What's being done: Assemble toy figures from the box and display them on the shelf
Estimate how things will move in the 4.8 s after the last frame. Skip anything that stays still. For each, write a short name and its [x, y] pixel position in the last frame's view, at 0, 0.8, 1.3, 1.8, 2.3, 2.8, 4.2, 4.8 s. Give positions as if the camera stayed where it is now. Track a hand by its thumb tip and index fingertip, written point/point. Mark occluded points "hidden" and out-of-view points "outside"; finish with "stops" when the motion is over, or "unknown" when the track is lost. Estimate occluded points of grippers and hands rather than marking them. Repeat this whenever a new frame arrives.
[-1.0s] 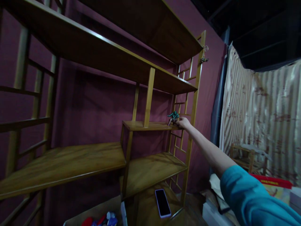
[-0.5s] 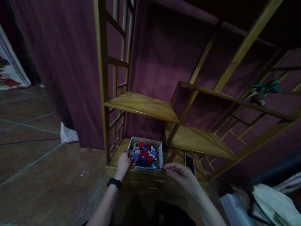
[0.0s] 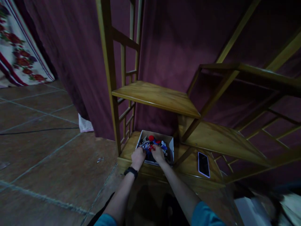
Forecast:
silver horned toy figure: hidden [153, 144] [160, 146] [158, 146] [156, 145] [157, 144] [154, 143] [157, 145]
left hand: [145, 151]/[143, 151] [148, 151]/[149, 151] [155, 155]/[156, 153] [153, 153]/[154, 151] [154, 148]/[153, 147] [157, 149]/[154, 148] [152, 147]/[150, 145] [151, 145]/[151, 144]

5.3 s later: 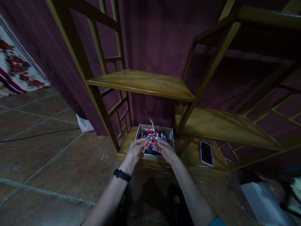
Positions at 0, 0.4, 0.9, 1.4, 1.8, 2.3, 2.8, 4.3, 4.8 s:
left hand: [149, 141]/[148, 139] [150, 139]/[148, 138] [155, 141]/[153, 140] [150, 140]/[150, 137] [152, 143]/[151, 142] [150, 141]/[151, 141] [150, 142]/[151, 141] [153, 144]/[151, 137] [155, 146]/[153, 140]

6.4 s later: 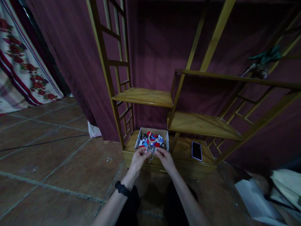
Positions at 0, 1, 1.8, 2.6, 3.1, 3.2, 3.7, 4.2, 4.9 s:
silver horned toy figure: [151, 151] [214, 130] [288, 67] [253, 38] [235, 48] [235, 49] [227, 52] [270, 30] [291, 103]
left hand: [152, 152]/[149, 148] [221, 138]/[205, 123] outside/[277, 71] [248, 50]/[247, 39] unknown
right hand: [156, 153]/[153, 149] [234, 148]/[216, 131] outside/[287, 77] [261, 49]/[258, 40] [241, 57]/[238, 52] [239, 58]/[236, 53] [233, 60]/[232, 57] [258, 56]/[253, 54] [258, 110]/[251, 106]

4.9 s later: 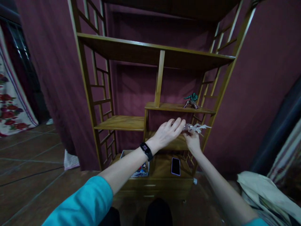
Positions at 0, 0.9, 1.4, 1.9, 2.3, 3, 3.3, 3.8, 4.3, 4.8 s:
silver horned toy figure: [190, 128] [181, 137] [169, 147] [154, 151] [151, 151] [149, 154] [150, 157] [145, 164] [143, 168] [143, 171]
left hand: [177, 131]/[185, 122] [167, 142]/[175, 132] [158, 152]/[165, 142] [151, 157]/[152, 146] [151, 158]/[149, 150] [148, 158]/[149, 153] [148, 160]/[148, 155] [145, 166]/[145, 161] [143, 175]/[144, 166] [144, 177]/[146, 168]
right hand: [183, 132]/[181, 129] [174, 143]/[173, 140] [163, 155]/[161, 151] [157, 162]/[155, 158] [156, 161]/[153, 158] [156, 160]/[154, 158] [157, 160]/[154, 159] [154, 168]/[151, 168] [150, 176]/[147, 173] [146, 180]/[144, 177]

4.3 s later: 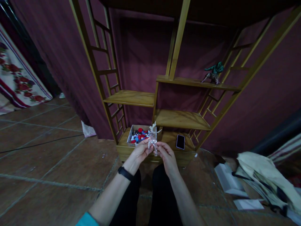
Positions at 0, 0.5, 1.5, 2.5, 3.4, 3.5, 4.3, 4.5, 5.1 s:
left hand: [153, 146]/[154, 139] [154, 147]/[155, 141] [156, 148]/[157, 142] [156, 152]/[153, 149] [154, 148]/[153, 147] [155, 148]/[154, 147] [153, 146]/[151, 145] [153, 146]/[151, 144] [155, 148]/[155, 145]
right hand: [160, 147]/[158, 145] [156, 150]/[154, 148] [157, 152]/[156, 151] [154, 154]/[151, 150] [160, 151]/[156, 148] [160, 150]/[156, 148] [163, 149]/[161, 145] stops

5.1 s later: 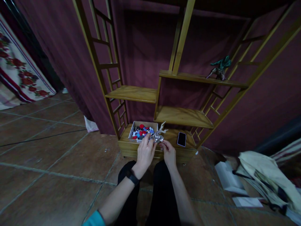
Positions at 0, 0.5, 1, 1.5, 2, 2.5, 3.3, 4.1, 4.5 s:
silver horned toy figure: [158, 137] [161, 138] [163, 139] [165, 139] [163, 136] [175, 119] [214, 68] [196, 56] [191, 60]
left hand: [156, 144]/[157, 141] [159, 147]/[160, 147] [158, 149]/[161, 146] [159, 148]/[162, 146] [160, 143]/[157, 138] [172, 125]/[171, 117] [209, 78]/[207, 67] [194, 64]/[191, 59] [189, 67]/[187, 63]
right hand: [163, 145]/[161, 141] [164, 145]/[162, 142] [163, 146]/[162, 144] [165, 146]/[164, 143] [167, 143]/[165, 140] [182, 128]/[178, 124] [217, 81]/[215, 78] [201, 65]/[199, 62] [195, 67]/[194, 66]

